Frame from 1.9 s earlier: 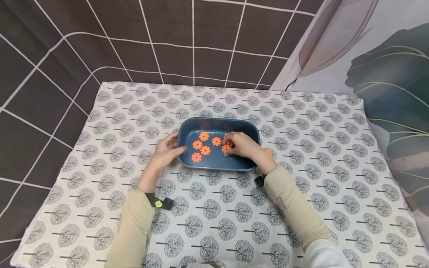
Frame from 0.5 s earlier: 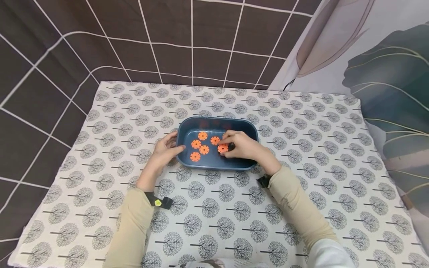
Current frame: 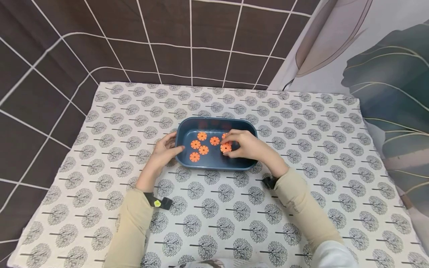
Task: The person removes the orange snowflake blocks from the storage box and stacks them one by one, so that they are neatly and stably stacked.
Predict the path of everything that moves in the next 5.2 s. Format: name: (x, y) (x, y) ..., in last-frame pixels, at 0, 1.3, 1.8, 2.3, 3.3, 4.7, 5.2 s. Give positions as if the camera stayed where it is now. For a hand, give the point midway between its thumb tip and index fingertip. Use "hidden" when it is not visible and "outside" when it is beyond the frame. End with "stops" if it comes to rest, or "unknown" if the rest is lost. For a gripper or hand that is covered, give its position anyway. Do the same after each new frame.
orange snowflake block: (226, 148) (266, 145) (267, 149) (267, 151) (265, 152) stops
right hand: (225, 150) (268, 147) (268, 150) (267, 152) (265, 154) (252, 129) (237, 132)

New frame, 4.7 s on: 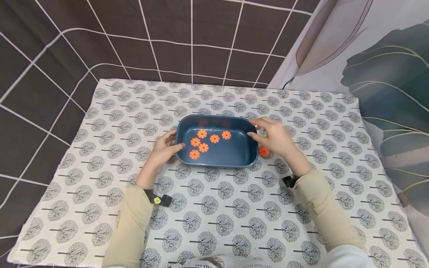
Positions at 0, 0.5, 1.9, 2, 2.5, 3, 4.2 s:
right hand: (252, 127) (237, 130) (224, 137) (224, 137) (225, 138) (226, 139) (228, 138)

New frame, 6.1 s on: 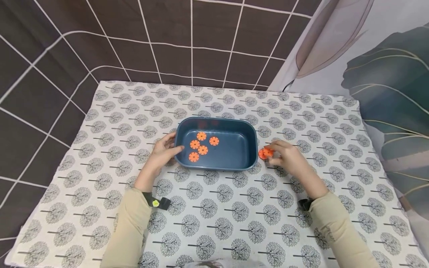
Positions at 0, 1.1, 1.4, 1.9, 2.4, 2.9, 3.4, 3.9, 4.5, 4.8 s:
right hand: (270, 155) (265, 155) (265, 155) (265, 154) (269, 149) (267, 139) (257, 134) (239, 134) (221, 136) (216, 139)

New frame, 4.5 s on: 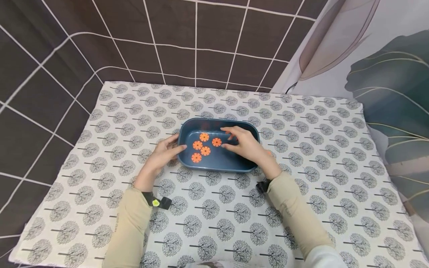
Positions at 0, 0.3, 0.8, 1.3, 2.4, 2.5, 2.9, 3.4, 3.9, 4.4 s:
orange snowflake block: (217, 142) (217, 142) (217, 142) (217, 142) (217, 142) (218, 141) (219, 140) (230, 141) (249, 143) (267, 146)
right hand: (224, 137) (219, 139) (216, 142) (215, 142) (218, 143) (218, 143) (219, 140) (230, 142) (250, 144) (268, 147)

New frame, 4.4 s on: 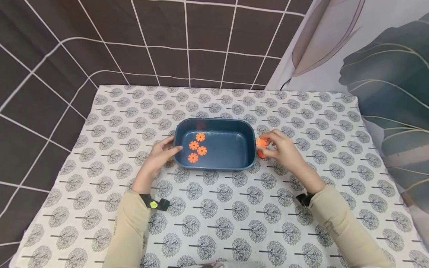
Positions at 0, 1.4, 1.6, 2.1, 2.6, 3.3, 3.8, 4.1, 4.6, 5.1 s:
orange snowflake block: (261, 144) (263, 152) stops
right hand: (263, 145) (265, 153) (265, 151) (266, 150) (260, 135) (209, 133) (200, 144) (200, 148) stops

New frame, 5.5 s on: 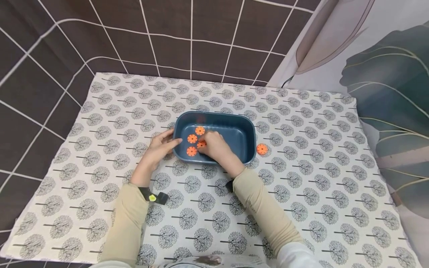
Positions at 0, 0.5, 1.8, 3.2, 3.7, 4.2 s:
orange snowflake block: (201, 145) (201, 145) (243, 142) (264, 148) stops
right hand: (200, 145) (199, 145) (243, 143) (265, 149) stops

